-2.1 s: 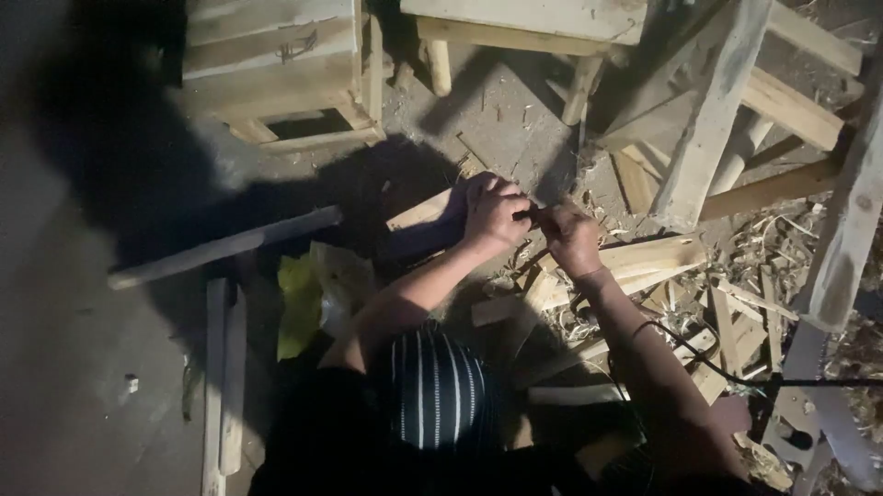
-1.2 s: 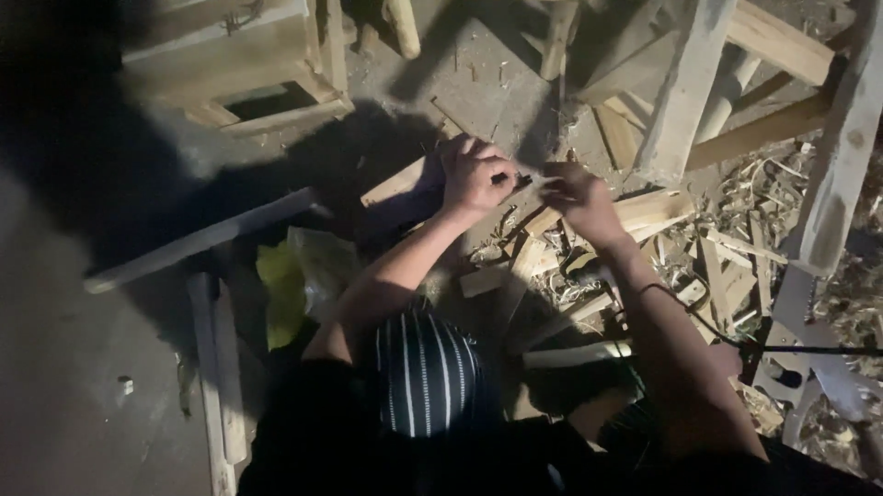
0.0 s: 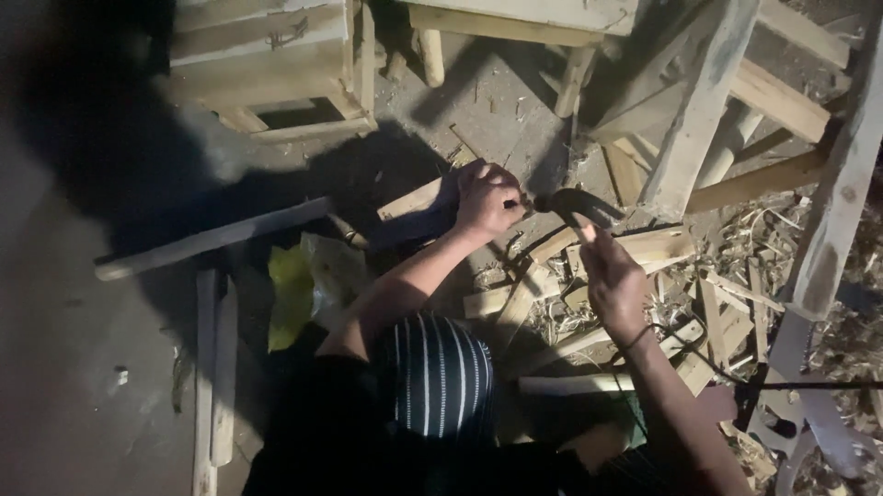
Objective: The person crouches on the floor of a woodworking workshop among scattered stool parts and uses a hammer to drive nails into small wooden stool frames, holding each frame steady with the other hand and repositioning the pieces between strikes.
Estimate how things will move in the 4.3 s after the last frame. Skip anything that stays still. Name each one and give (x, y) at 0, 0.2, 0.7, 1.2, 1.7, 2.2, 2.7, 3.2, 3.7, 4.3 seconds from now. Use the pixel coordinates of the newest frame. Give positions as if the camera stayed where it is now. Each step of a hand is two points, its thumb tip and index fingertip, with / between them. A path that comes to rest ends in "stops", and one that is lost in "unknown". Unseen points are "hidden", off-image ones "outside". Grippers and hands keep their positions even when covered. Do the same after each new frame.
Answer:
claw hammer with dark grip: (585, 231) (577, 229) (577, 222) (574, 226) (591, 234) (575, 225) (584, 217) (586, 222) (583, 218) (564, 224)
left hand: (520, 206)/(518, 205) (515, 210)/(510, 217) (523, 210)/(519, 206) (521, 209)/(517, 206) (522, 198)/(514, 197) (517, 210)/(514, 200) (514, 209)/(517, 202) (504, 203)/(510, 198) (520, 207)/(506, 201) (500, 208)/(503, 201)
right hand: (586, 247)/(587, 234) (573, 243)/(578, 236) (575, 240)/(585, 217) (571, 242)/(575, 223) (584, 248)/(593, 228) (571, 242)/(578, 224) (579, 230)/(585, 213) (584, 236)/(588, 220) (575, 232)/(585, 230) (561, 236)/(563, 220)

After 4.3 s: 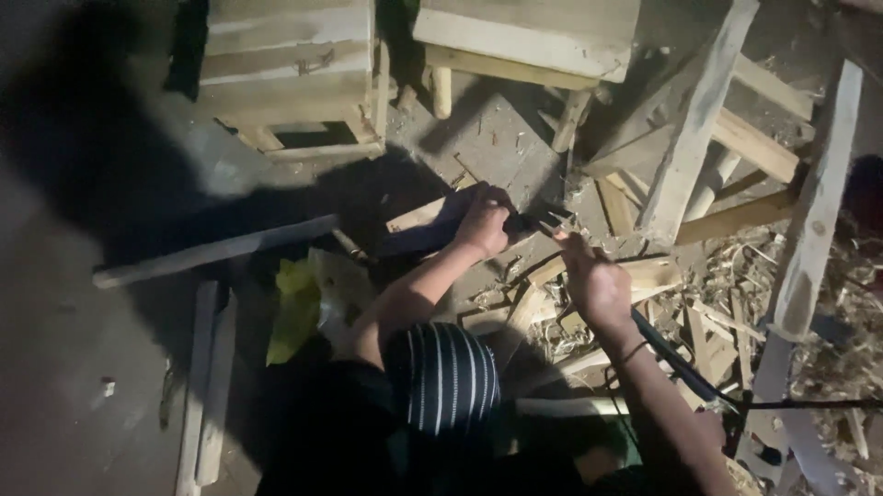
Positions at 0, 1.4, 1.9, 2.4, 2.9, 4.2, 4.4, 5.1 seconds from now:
claw hammer with dark grip: (566, 241) (588, 301) hidden hidden hidden (614, 351) (616, 364) (607, 277)
short wooden slat with nails: (453, 233) (458, 220) (458, 229) (460, 221) (464, 224) (449, 197) (458, 196) (462, 216)
left hand: (504, 226)/(506, 220) (501, 233)/(489, 205) (508, 236)/(498, 210) (502, 210)/(504, 201) (501, 237)/(501, 220) (503, 219)/(503, 194) (498, 217)/(491, 188) (507, 239)/(495, 218)
right hand: (562, 252)/(564, 238) (563, 290)/(575, 272) (517, 242)/(529, 211) (516, 243)/(530, 221) (511, 234)/(527, 219) (603, 368)/(611, 337) (615, 379)/(623, 372) (629, 303)/(636, 293)

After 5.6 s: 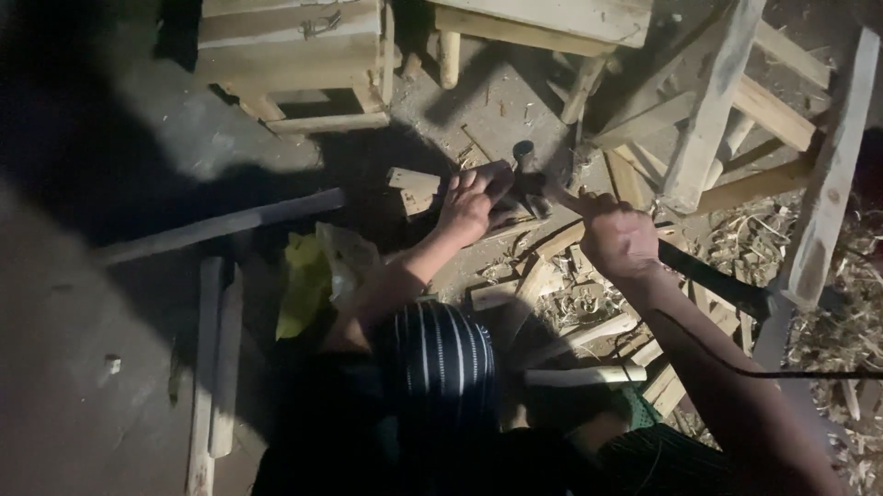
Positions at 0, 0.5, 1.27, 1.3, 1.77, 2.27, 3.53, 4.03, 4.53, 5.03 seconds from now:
claw hammer with dark grip: (571, 203) (562, 203) (573, 216) (576, 216) (571, 216) (575, 209) (583, 214) (616, 216) (592, 211) (582, 201)
short wooden slat with nails: (464, 192) (463, 193) (460, 193) (462, 194) (462, 196) (465, 196) (470, 198) (474, 203) stops
left hand: (503, 216)/(497, 198) (510, 213)/(506, 180) (515, 234)/(504, 183) (517, 235)/(506, 183) (517, 238)/(502, 185) (521, 237)/(506, 183) (527, 230)/(509, 180) (516, 231)/(512, 192) (522, 237)/(514, 203) (527, 243)/(515, 205)
right hand: (602, 223)/(586, 208) (582, 224)/(575, 207) (618, 222)/(566, 200) (609, 222)/(565, 199) (595, 234)/(557, 201) (596, 239)/(564, 205) (613, 222)/(579, 189) (618, 251)/(619, 222) (593, 258)/(591, 211) (594, 248)/(589, 212)

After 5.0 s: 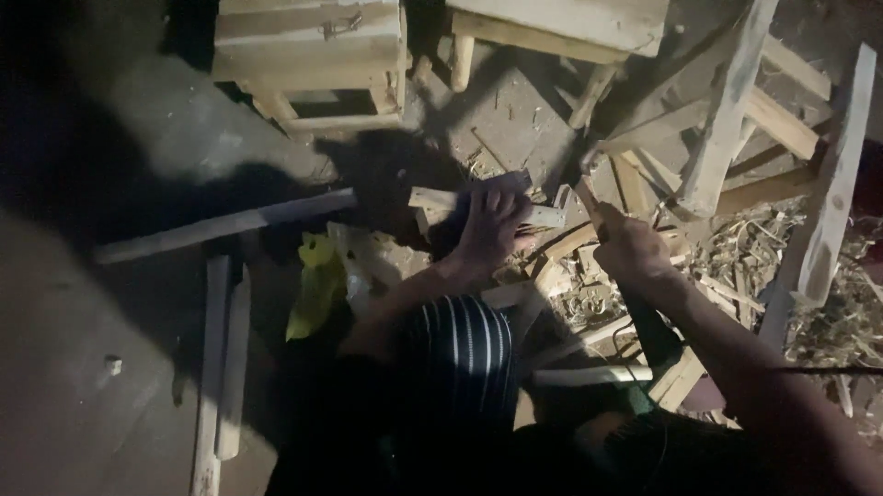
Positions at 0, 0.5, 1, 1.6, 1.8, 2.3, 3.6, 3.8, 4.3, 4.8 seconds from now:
claw hammer with dark grip: (590, 204) (577, 208) (570, 187) (575, 211) (573, 212) (571, 195) (594, 196) (595, 184) (587, 215) (587, 195)
left hand: (535, 245)/(525, 206) (534, 245)/(524, 198) (532, 239)/(521, 196) (533, 243)/(520, 194) (532, 243)/(519, 194) (531, 241)/(511, 195) (529, 227)/(515, 185) (525, 222)/(511, 179) (520, 220)/(510, 193) (529, 228)/(509, 207)
right hand: (601, 250)/(597, 215) (588, 254)/(571, 209) (590, 223)/(567, 178) (579, 257)/(565, 214) (580, 254)/(568, 212) (581, 215)/(568, 186) (628, 216)/(622, 197) (614, 194)/(607, 174) (577, 261)/(583, 229) (558, 207)/(579, 210)

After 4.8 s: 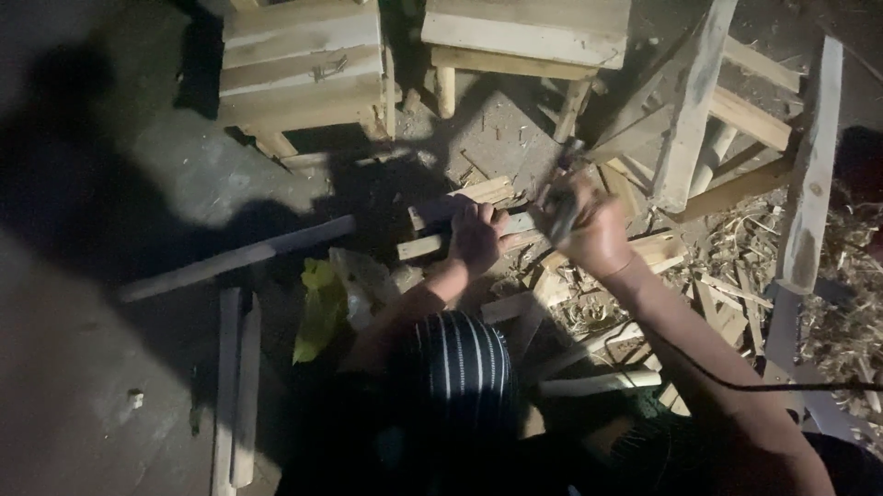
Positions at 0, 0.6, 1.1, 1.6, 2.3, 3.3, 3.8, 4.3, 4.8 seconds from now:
claw hammer with dark grip: (559, 200) (550, 196) (522, 205) (541, 196) (605, 207) (621, 195) (533, 185) (593, 205) (564, 232)
short wooden slat with nails: (469, 236) (481, 248) (478, 247) (484, 253) (478, 245) (474, 249) (471, 253) (472, 258) (468, 244)
left hand: (520, 239)/(500, 221) (521, 248)/(506, 229) (523, 242)/(508, 239) (525, 255)/(511, 233) (517, 246)/(508, 209) (508, 245)/(511, 226) (514, 248)/(502, 216) (504, 258)/(502, 238) (503, 240)/(491, 234)
right hand: (534, 213)/(553, 214) (521, 197)/(545, 190) (514, 211)/(522, 195) (500, 222)/(521, 203) (566, 215)/(599, 211) (619, 158)/(663, 157) (489, 191)/(526, 179) (545, 161)/(568, 139) (538, 149)/(561, 165)

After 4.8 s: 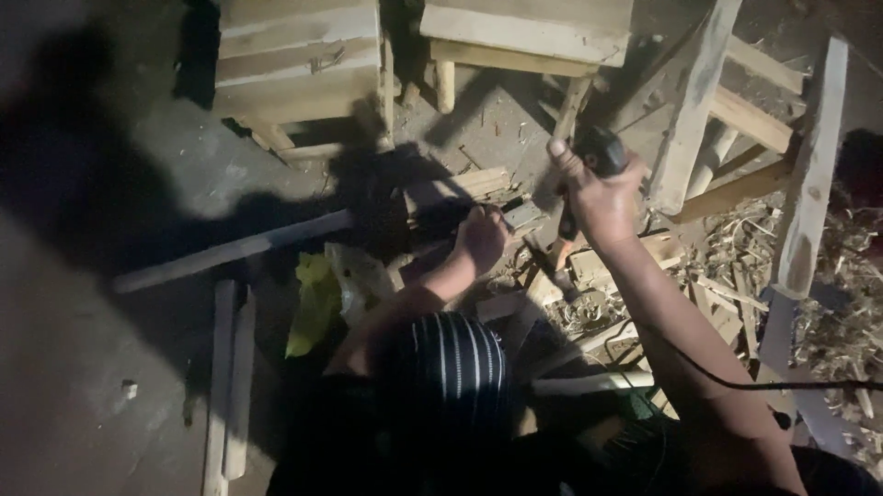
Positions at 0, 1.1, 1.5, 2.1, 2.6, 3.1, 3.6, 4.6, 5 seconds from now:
claw hammer with dark grip: (568, 227) (576, 225) (574, 222) (578, 219) (585, 224) (590, 234) (538, 177) (559, 205) (587, 212)
short wooden slat with nails: (472, 240) (479, 250) (478, 253) (475, 252) (474, 255) (473, 254) (484, 253) stops
left hand: (506, 236)/(495, 230) (517, 255)/(514, 235) (512, 252)/(513, 229) (514, 261)/(515, 213) (507, 256)/(514, 209) (506, 254)/(513, 204) (506, 252)/(518, 211) stops
right hand: (544, 143)/(567, 160) (534, 128)/(554, 146) (546, 129)/(561, 137) (568, 143)/(578, 140) (594, 163)/(597, 169) (607, 190)/(604, 198) (493, 175)/(505, 169) (534, 198)/(545, 203) (569, 206)/(574, 200)

